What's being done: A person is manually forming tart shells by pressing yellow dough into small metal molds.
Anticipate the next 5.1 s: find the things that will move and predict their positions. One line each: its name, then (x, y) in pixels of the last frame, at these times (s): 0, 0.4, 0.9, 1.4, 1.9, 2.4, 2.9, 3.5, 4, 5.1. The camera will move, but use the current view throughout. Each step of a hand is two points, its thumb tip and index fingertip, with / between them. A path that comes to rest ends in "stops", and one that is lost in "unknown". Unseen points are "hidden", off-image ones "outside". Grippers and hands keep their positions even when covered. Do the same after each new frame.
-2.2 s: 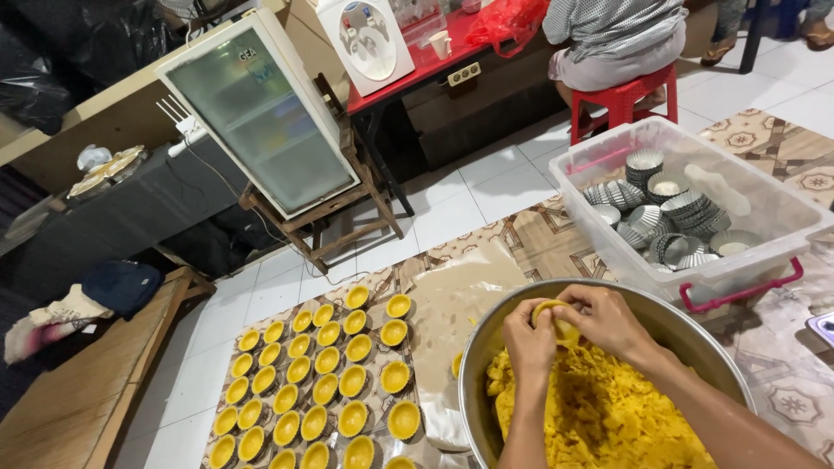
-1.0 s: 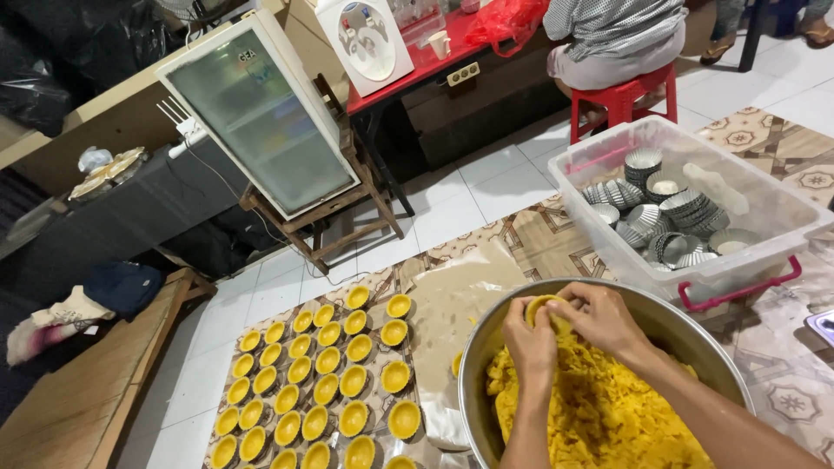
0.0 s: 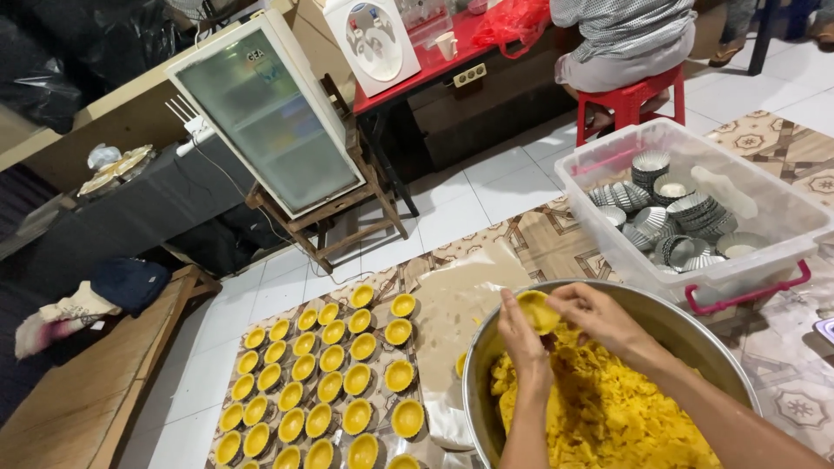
fluted metal tart mold lined with yellow dough: (537, 313) (536, 320) (547, 325) (549, 318) (543, 328) (554, 330) (539, 311) (558, 335) (556, 335) (554, 314)
left hand: (505, 292)/(506, 293) (496, 297)/(529, 313) (528, 291)/(544, 313) (523, 290)/(525, 293) (498, 291)/(544, 318) (523, 287)/(524, 289) (506, 288)/(501, 294) (508, 284)/(557, 309) (505, 287)/(513, 297) (516, 286)/(562, 296)
right hand: (551, 303)/(548, 305) (546, 323)/(551, 285) (567, 304)/(579, 328) (558, 306)/(554, 305) (548, 319)/(544, 305) (570, 305)/(567, 298) (552, 315)/(558, 310) (567, 296)/(570, 308) (558, 302)/(558, 315) (577, 291)/(574, 305)

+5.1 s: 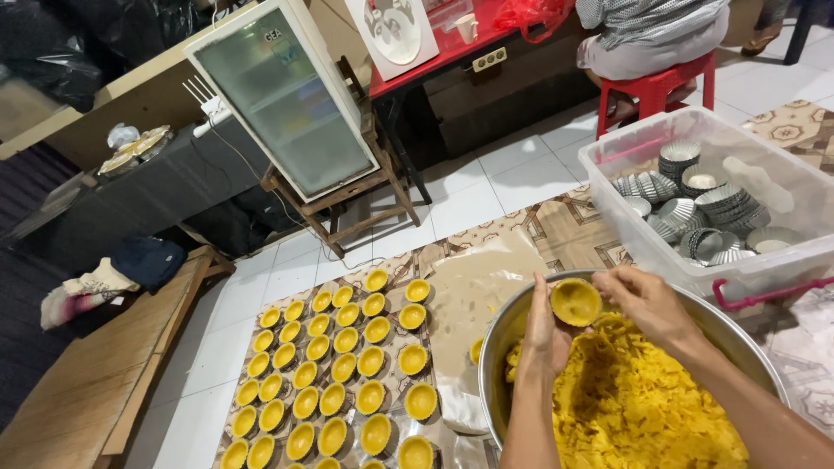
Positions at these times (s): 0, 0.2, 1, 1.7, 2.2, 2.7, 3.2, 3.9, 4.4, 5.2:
fluted metal tart mold lined with yellow dough: (575, 302) (581, 300) (593, 311) (591, 315) (592, 315) (593, 314) (592, 311) stops
left hand: (537, 272)/(584, 285) (575, 287)/(565, 287) (582, 304)/(580, 299) (583, 308)/(587, 304) (575, 310)/(586, 305) (576, 309)/(585, 302) (574, 304)/(584, 309) (575, 303)/(579, 308) (581, 303)/(578, 301) (574, 301)/(576, 307)
right hand: (600, 279)/(596, 294) (584, 303)/(585, 300) (591, 305)/(588, 300) (585, 303)/(587, 308) (578, 309)/(578, 307) (580, 308)/(583, 307) (586, 296)/(584, 300) stops

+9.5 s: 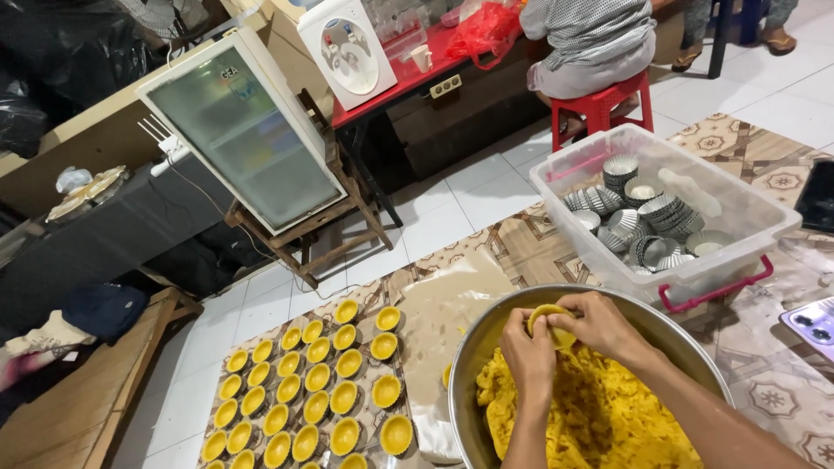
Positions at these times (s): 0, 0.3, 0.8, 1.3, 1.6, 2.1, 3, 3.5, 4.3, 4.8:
fluted metal tart mold lined with yellow dough: (553, 326) (550, 326) (551, 326) (552, 327) (551, 328) (552, 326) (548, 325) (550, 327) (534, 321) (525, 328)
left hand: (539, 318)/(545, 320) (539, 318)/(546, 317) (537, 320)/(544, 319) (537, 320)/(545, 322) (538, 322)/(546, 321) (536, 317)/(545, 318) (545, 311)/(546, 314) (539, 316)/(544, 316) (502, 303)/(504, 308) (478, 300)/(529, 327)
right hand: (547, 319)/(544, 322) (548, 319)/(551, 327) (544, 318)/(544, 322) (542, 313)/(543, 324) (549, 320)/(551, 325) (545, 323)/(546, 328) (548, 314)/(544, 321) (544, 316)/(540, 319) (537, 304)/(545, 328) (534, 311)/(532, 295)

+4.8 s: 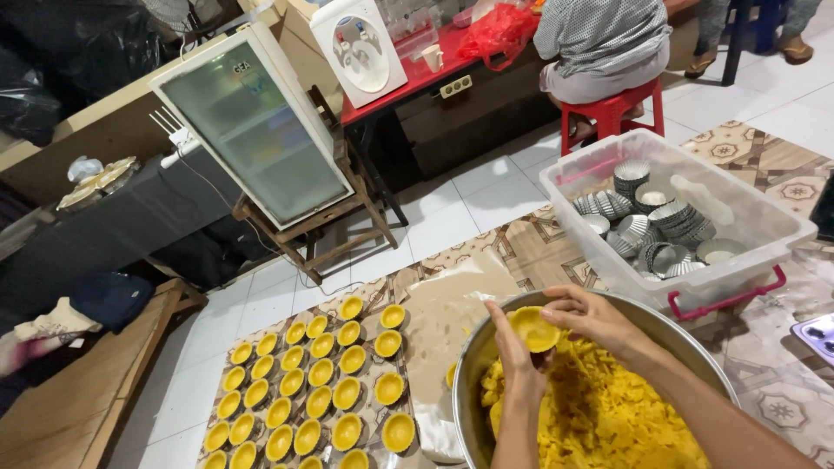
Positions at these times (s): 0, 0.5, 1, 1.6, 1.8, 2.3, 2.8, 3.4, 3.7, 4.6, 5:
fluted metal tart mold lined with yellow dough: (533, 330) (534, 331) (539, 340) (541, 330) (539, 337) (547, 333) (540, 335) (542, 326) (536, 329) (553, 324) (555, 331)
left hand: (487, 301)/(537, 329) (498, 301)/(535, 322) (493, 296)/(537, 317) (500, 296)/(527, 310) (493, 300)/(528, 311) (517, 299)/(539, 314) (492, 300)/(499, 304) (504, 298)/(543, 311) (497, 301)/(537, 311) (558, 308)/(555, 311) (547, 321)/(539, 323)
right hand: (543, 313)/(541, 297) (557, 302)/(551, 300) (550, 316)/(545, 301) (557, 297)/(547, 309) (543, 320)/(533, 311) (562, 302)/(563, 307) (547, 319)/(535, 299) (566, 307)/(565, 307) (560, 298)/(546, 308) (555, 310)/(553, 312) (553, 320)/(551, 321)

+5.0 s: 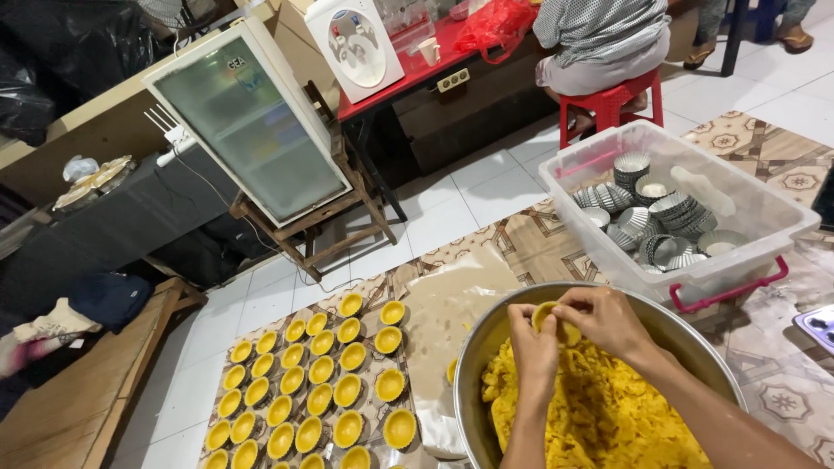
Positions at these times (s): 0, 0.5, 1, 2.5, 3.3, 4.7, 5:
left hand: (549, 314)/(540, 315) (542, 309)/(551, 311) (545, 314)/(549, 313) (541, 312)/(543, 315) (546, 313)/(555, 312) stops

